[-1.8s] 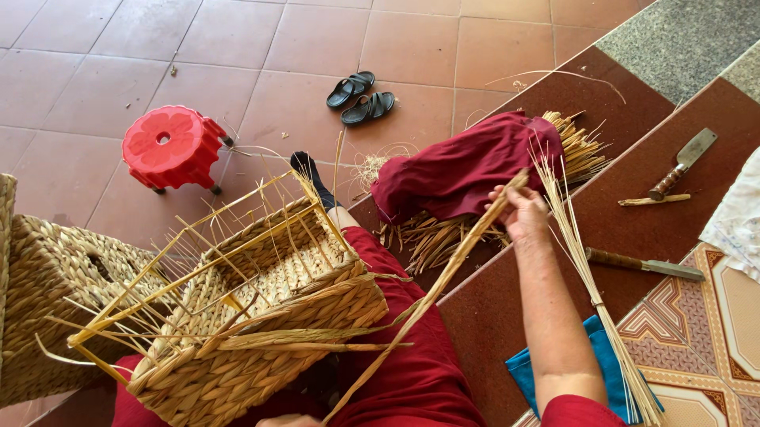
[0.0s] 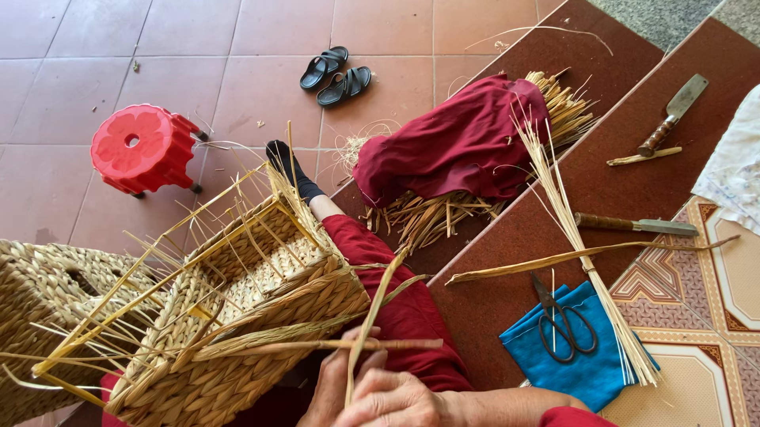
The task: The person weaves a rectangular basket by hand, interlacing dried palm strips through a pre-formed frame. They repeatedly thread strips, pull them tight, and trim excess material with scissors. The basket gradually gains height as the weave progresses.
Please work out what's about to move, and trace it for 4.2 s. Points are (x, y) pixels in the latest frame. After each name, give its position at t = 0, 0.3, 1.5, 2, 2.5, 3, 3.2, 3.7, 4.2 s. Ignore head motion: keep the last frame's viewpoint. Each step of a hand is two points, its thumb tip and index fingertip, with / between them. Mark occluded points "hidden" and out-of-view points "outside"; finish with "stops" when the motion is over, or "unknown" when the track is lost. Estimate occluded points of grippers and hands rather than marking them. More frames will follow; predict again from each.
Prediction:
partly woven rectangular basket: (226, 308) (226, 308) (226, 308) (206, 284) (172, 289) (191, 282) (188, 285) (197, 282) (169, 293)
pale dried palm strip: (370, 316) (384, 337) (436, 290) (395, 116) (319, 232) (324, 223) (337, 230) (329, 245) (294, 184)
left hand: (373, 358)/(376, 325) (401, 349)/(402, 329) (402, 363)/(406, 322) (231, 324)/(214, 310) (222, 319)/(213, 317) (228, 304)/(217, 306) (223, 281)/(204, 275) (228, 296)/(225, 269) (229, 279)/(215, 268)

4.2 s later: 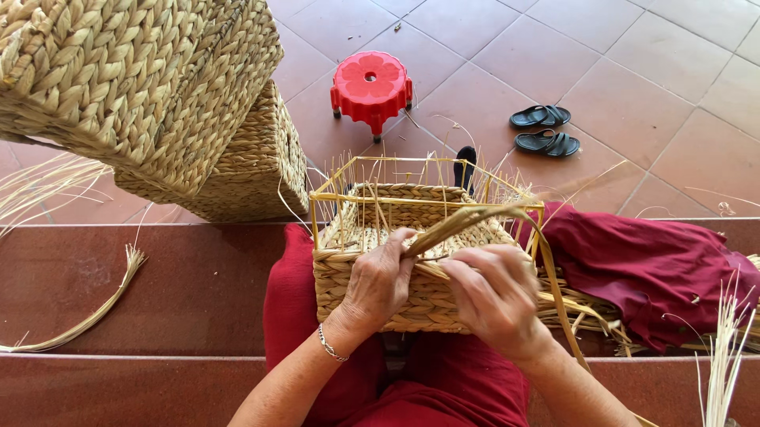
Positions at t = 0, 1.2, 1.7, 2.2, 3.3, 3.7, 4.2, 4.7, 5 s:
pale dried palm strip: (528, 225) (529, 248) (483, 318) (417, 334) (382, 323) (370, 321) (356, 305) (511, 257) (501, 264)
left hand: (412, 252)/(410, 237) (411, 270)/(406, 265) (418, 243)/(401, 212) (413, 255)/(414, 242) (385, 255)/(386, 246) (378, 269)/(393, 236) (377, 243)/(379, 224) (384, 251)/(383, 248) (386, 250)/(386, 251)
right hand: (446, 265)/(445, 255) (426, 251)/(419, 247) (444, 247)/(432, 227) (447, 244)/(442, 243) (461, 276)/(465, 246) (474, 252)/(466, 254) (491, 272)/(480, 274) (513, 274)/(500, 263) (545, 293)/(521, 286)

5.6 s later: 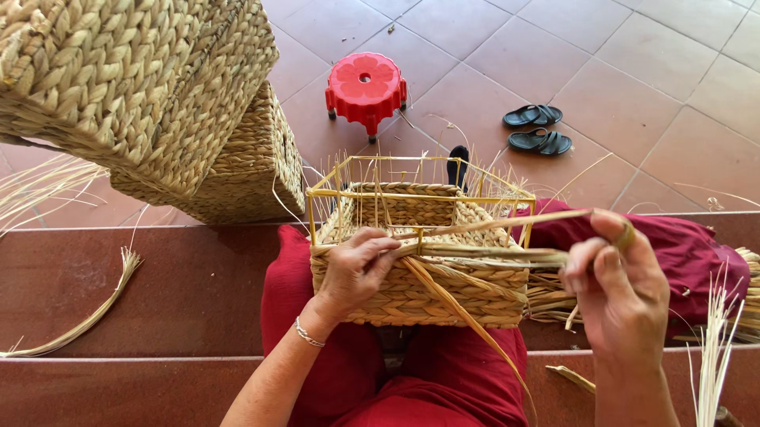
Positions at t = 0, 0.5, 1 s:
pale dried palm strip: (499, 237) (465, 316) (480, 323)
left hand: (394, 253)/(396, 242) (400, 260)/(414, 246) (407, 268)/(419, 249)
right hand: (612, 259)/(595, 233) (498, 418)/(487, 400) outside/(525, 414)

